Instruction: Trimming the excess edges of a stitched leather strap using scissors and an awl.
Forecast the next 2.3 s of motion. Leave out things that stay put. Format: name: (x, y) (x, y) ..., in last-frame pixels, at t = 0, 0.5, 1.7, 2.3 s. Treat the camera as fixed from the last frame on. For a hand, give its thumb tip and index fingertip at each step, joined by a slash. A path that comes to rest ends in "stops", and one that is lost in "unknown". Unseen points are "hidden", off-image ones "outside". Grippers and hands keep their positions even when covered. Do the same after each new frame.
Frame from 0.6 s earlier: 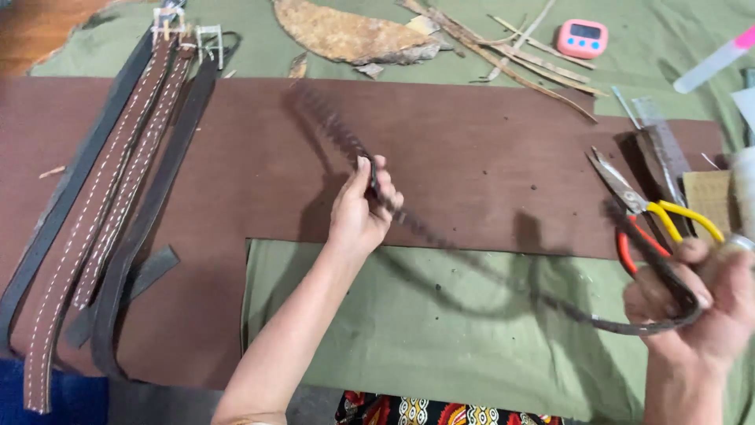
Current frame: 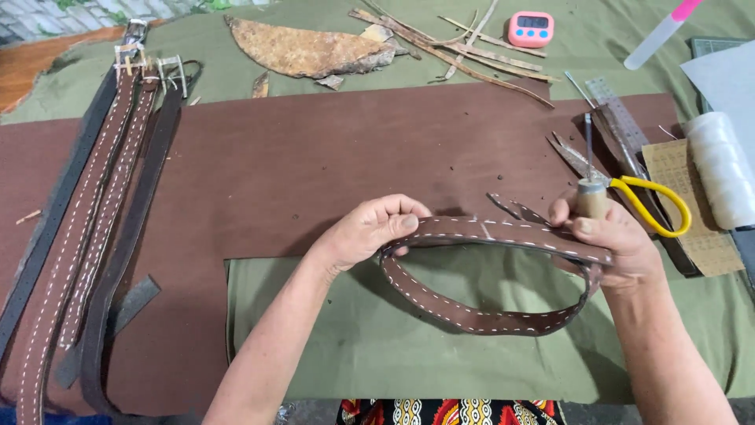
brown stitched leather strap with punched holes: (427, 302) (418, 297) (420, 216) (433, 213)
wooden-handled awl: (591, 191) (558, 188) (639, 158) (564, 262)
left hand: (418, 222)/(425, 217) (456, 230)/(488, 204) (407, 217)/(395, 213) (420, 221)/(403, 209)
right hand: (574, 227)/(556, 219) (540, 219)/(526, 215) (589, 166)/(593, 154) (584, 259)/(595, 238)

